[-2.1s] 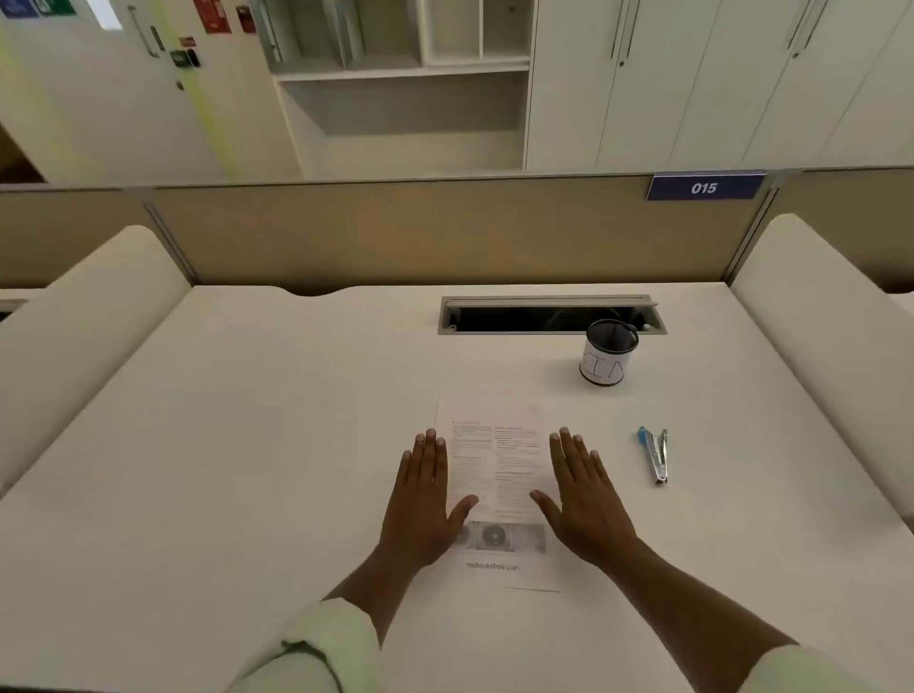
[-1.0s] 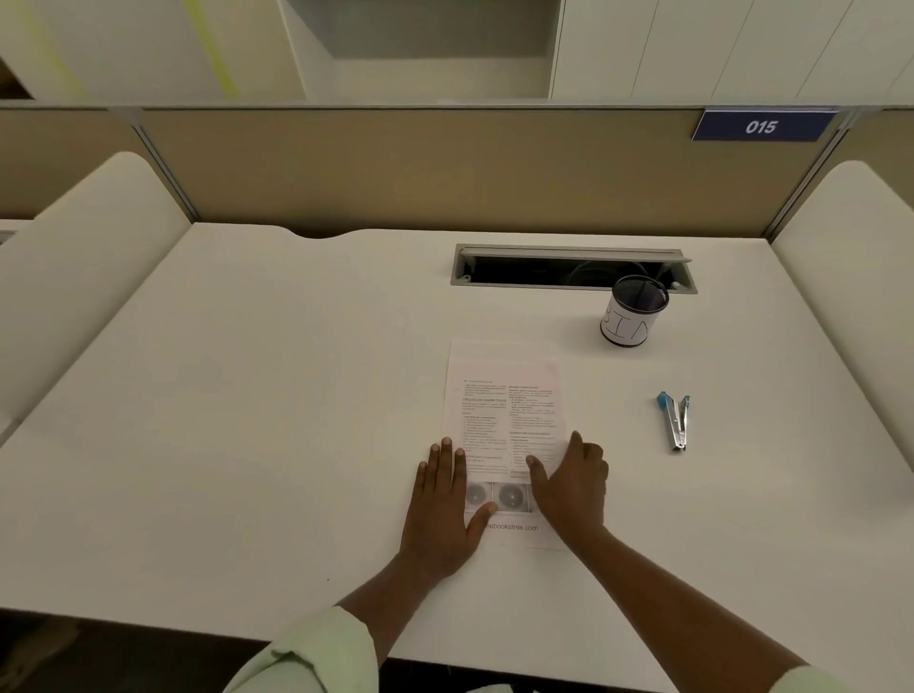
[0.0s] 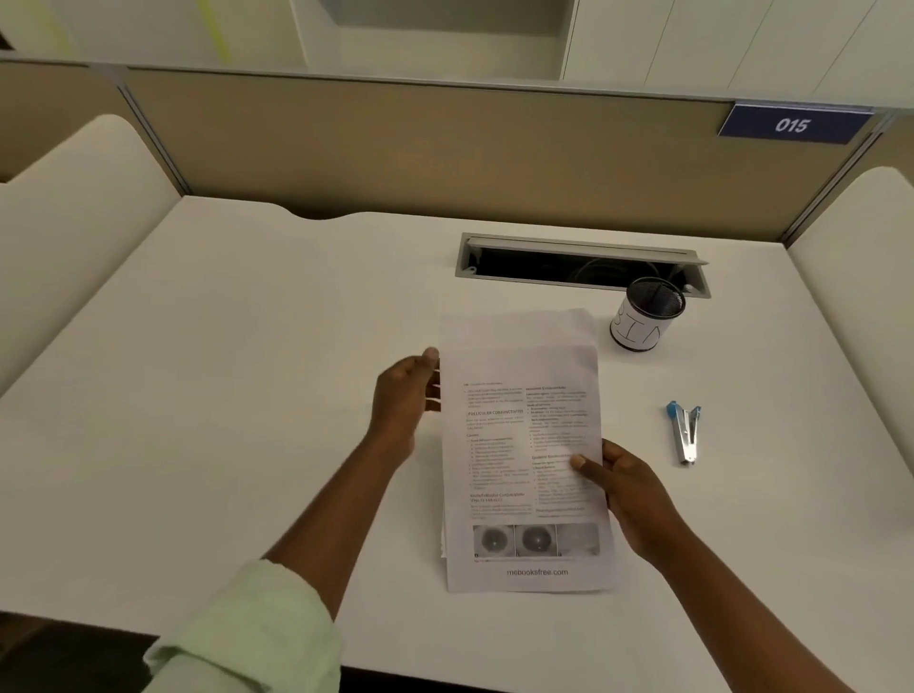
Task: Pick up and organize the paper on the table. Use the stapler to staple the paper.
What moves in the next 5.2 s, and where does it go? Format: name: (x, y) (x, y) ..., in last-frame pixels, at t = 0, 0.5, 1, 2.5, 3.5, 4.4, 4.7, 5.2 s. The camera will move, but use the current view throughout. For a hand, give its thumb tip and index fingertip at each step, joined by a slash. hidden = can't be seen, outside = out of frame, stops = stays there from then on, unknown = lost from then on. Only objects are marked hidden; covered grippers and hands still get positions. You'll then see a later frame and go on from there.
printed paper sheets: (524, 451) (525, 443) (519, 442) (516, 447) (512, 454) (506, 456) (506, 454) (503, 449)
silver and blue stapler: (685, 433) (685, 433) (685, 433) hidden (587, 401) (565, 414) stops
left hand: (434, 353)/(446, 373) (439, 325)/(450, 342) (474, 375)/(479, 381) (478, 399)/(469, 401) (491, 400)/(485, 406) (512, 392)/(513, 398) (514, 388)/(513, 396) (521, 386)/(516, 392)
right hand: (573, 459)/(567, 444) (577, 444)/(567, 428) (566, 418)/(596, 384) (631, 376)/(661, 365) (596, 389)/(582, 393) (553, 428)/(547, 401) (553, 427)/(549, 401) (557, 416)/(552, 398)

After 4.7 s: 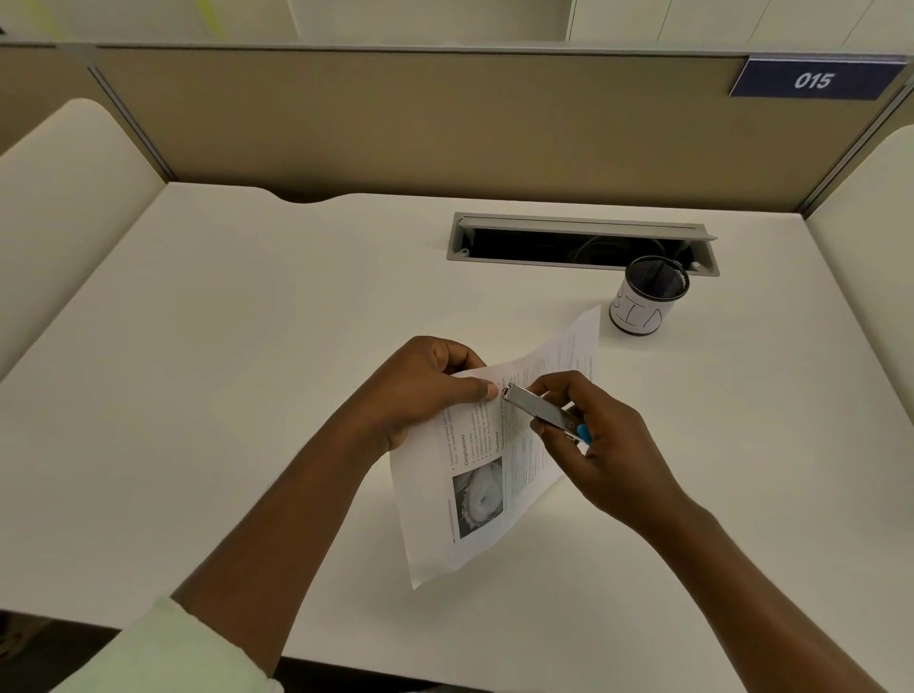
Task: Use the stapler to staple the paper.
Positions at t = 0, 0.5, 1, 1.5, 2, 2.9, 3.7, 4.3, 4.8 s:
printed paper sheets: (483, 454) (480, 449) (481, 452) (488, 470) (484, 454) (485, 465) (473, 473) (477, 484) (474, 486)
silver and blue stapler: (547, 413) (550, 408) (552, 411) (569, 392) (560, 407) (561, 405) (560, 412) stops
left hand: (493, 384)/(492, 391) (500, 381)/(495, 388) (502, 388)/(499, 396) (511, 383)/(507, 393) (507, 372)/(506, 381) (512, 381)/(505, 393) (499, 367)/(495, 391) (508, 371)/(505, 390) (511, 374)/(510, 394)
right hand: (535, 425)/(529, 397) (538, 413)/(533, 394) (534, 421)/(535, 406) (552, 388)/(551, 377) (544, 414)/(536, 386) (538, 413)/(540, 401) (539, 420)/(542, 402) stops

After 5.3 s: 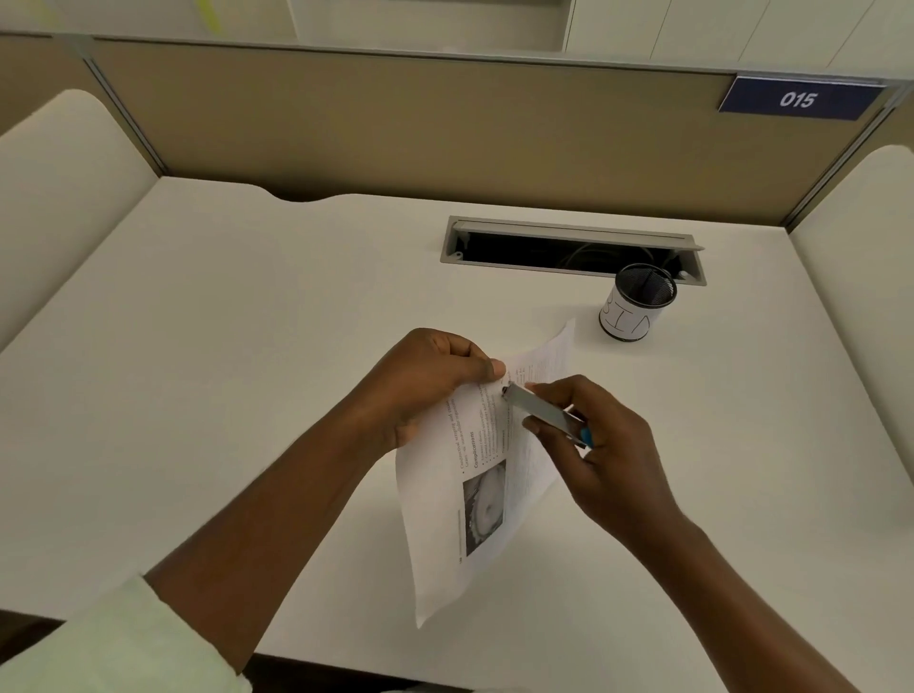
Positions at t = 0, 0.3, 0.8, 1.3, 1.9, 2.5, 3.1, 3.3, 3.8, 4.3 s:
printed paper sheets: (474, 464) (478, 469) (478, 473) (483, 474) (498, 472) (491, 485) (486, 496) (485, 498) (490, 484) (498, 483)
silver and blue stapler: (547, 414) (556, 408) (556, 406) (542, 419) (564, 415) (560, 421) (549, 421) (535, 421) (564, 417) (567, 411)
left hand: (502, 367)/(501, 383) (509, 367)/(506, 384) (511, 371)/(506, 385) (506, 370)/(506, 383) (509, 386)/(508, 392) (512, 385)/(510, 395) (506, 395)/(507, 399) (511, 405)/(512, 410) (513, 388)/(511, 398) (517, 401)/(514, 402)
right hand: (532, 420)/(534, 403) (535, 414)/(537, 397) (535, 410)/(541, 403) (530, 423)/(523, 408) (543, 423)/(545, 408) (537, 427)/(543, 414) (551, 422)/(541, 404) (555, 419)/(540, 404) (548, 424)/(548, 403) (546, 420)/(543, 399)

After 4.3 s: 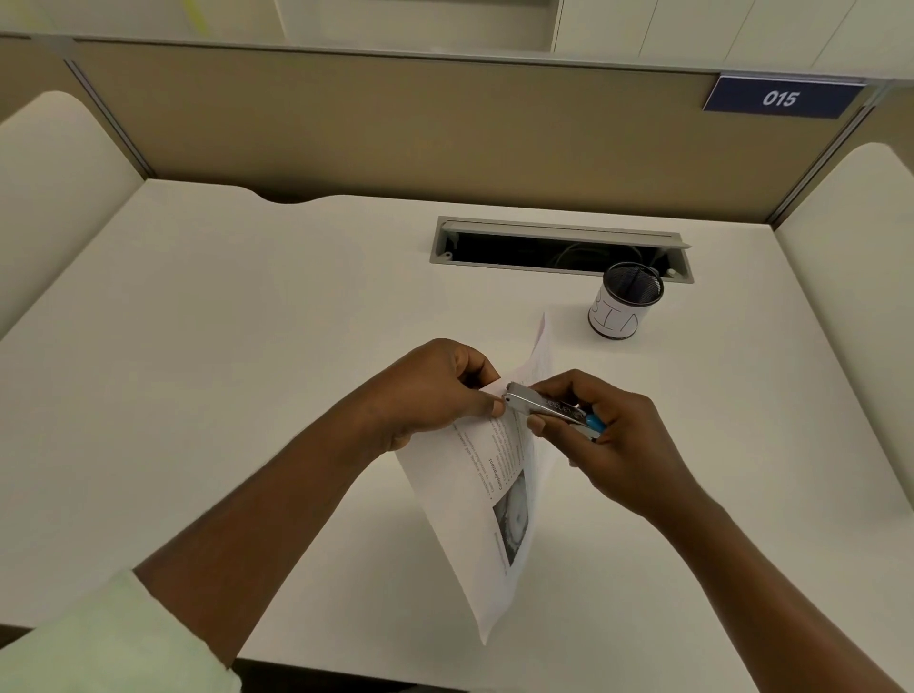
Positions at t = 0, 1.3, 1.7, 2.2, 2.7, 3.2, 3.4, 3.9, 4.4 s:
printed paper sheets: (486, 483) (474, 488) (475, 498) (483, 489) (489, 496) (471, 483) (469, 455) (516, 430) (539, 443)
silver and blue stapler: (553, 410) (548, 419) (516, 440) (551, 418) (547, 414) (553, 391) (557, 394) (553, 397) (559, 406)
left hand: (504, 401)/(501, 402) (499, 387)/(501, 404) (495, 397)/(493, 408) (497, 400)/(496, 406) (497, 407)/(491, 413) (495, 405)/(492, 411) (479, 392)/(480, 398) (486, 369)/(483, 376) (491, 365)/(487, 372)
right hand: (532, 419)/(529, 399) (530, 423)/(525, 406) (532, 434)/(510, 425) (532, 428)/(528, 405) (536, 405)/(521, 412) (532, 402)/(528, 387) stops

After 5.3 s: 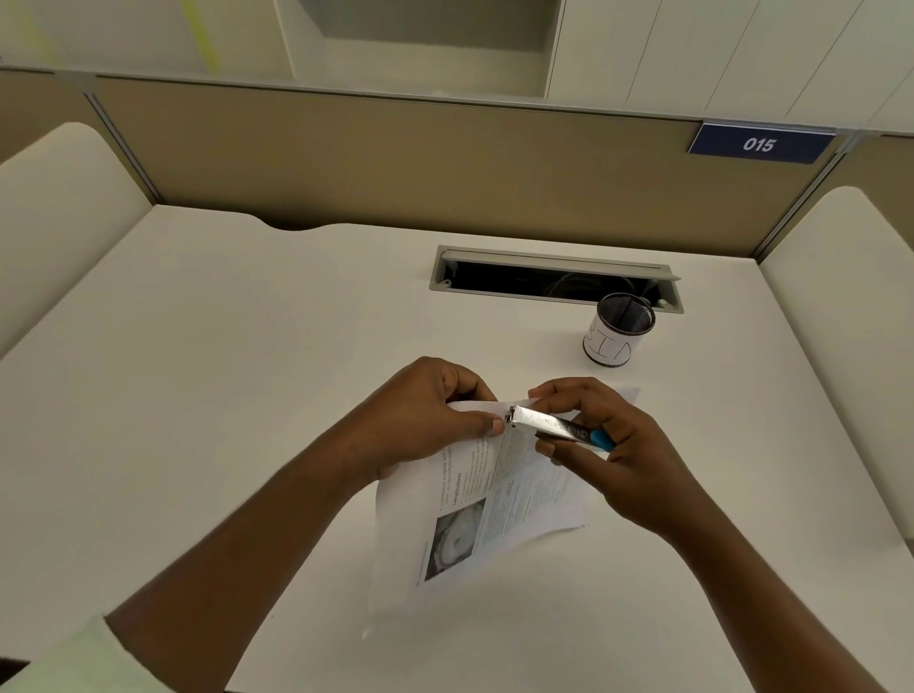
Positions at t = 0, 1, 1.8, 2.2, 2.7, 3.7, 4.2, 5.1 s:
printed paper sheets: (478, 493) (473, 511) (480, 517) (466, 531) (463, 542) (510, 465) (500, 384) (525, 476)
silver and blue stapler: (560, 430) (555, 438) (555, 448) (548, 450) (522, 463) (570, 428) (546, 448) (495, 532)
left hand: (503, 417)/(500, 422) (500, 430)/(492, 434) (497, 417)/(493, 440) (499, 414)/(498, 437) (495, 433)/(489, 452) (497, 385)/(493, 394) (445, 380)/(435, 394) (453, 479)/(452, 464)
right hand: (544, 444)/(532, 415) (541, 446)/(532, 433) (538, 457)/(529, 430) (533, 456)/(527, 433) (540, 453)/(525, 441) (551, 440)/(543, 426) (524, 455)/(535, 419) (474, 540)/(490, 508)

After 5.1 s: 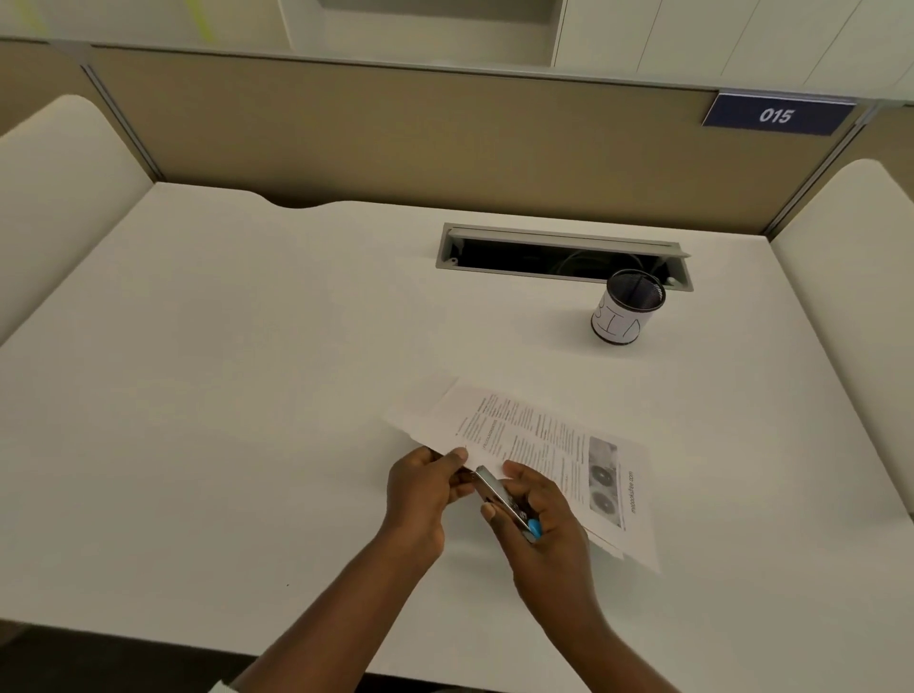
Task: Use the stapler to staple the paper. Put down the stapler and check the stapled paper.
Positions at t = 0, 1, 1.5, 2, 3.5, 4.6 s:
printed paper sheets: (536, 450) (504, 458) (510, 454) (512, 451) (513, 489) (525, 456)
silver and blue stapler: (507, 503) (497, 489) (479, 478) (478, 471) (638, 416) (643, 422)
left hand: (464, 453)/(463, 438) (438, 458)/(442, 461) (439, 456)/(445, 451) (443, 452)/(448, 446) (438, 458)/(444, 456) (448, 454)/(455, 455)
right hand: (486, 511)/(502, 480) (485, 493)/(491, 479) (467, 484)/(468, 466) (464, 471)/(465, 460) (624, 426)/(647, 408) (458, 454)/(459, 468)

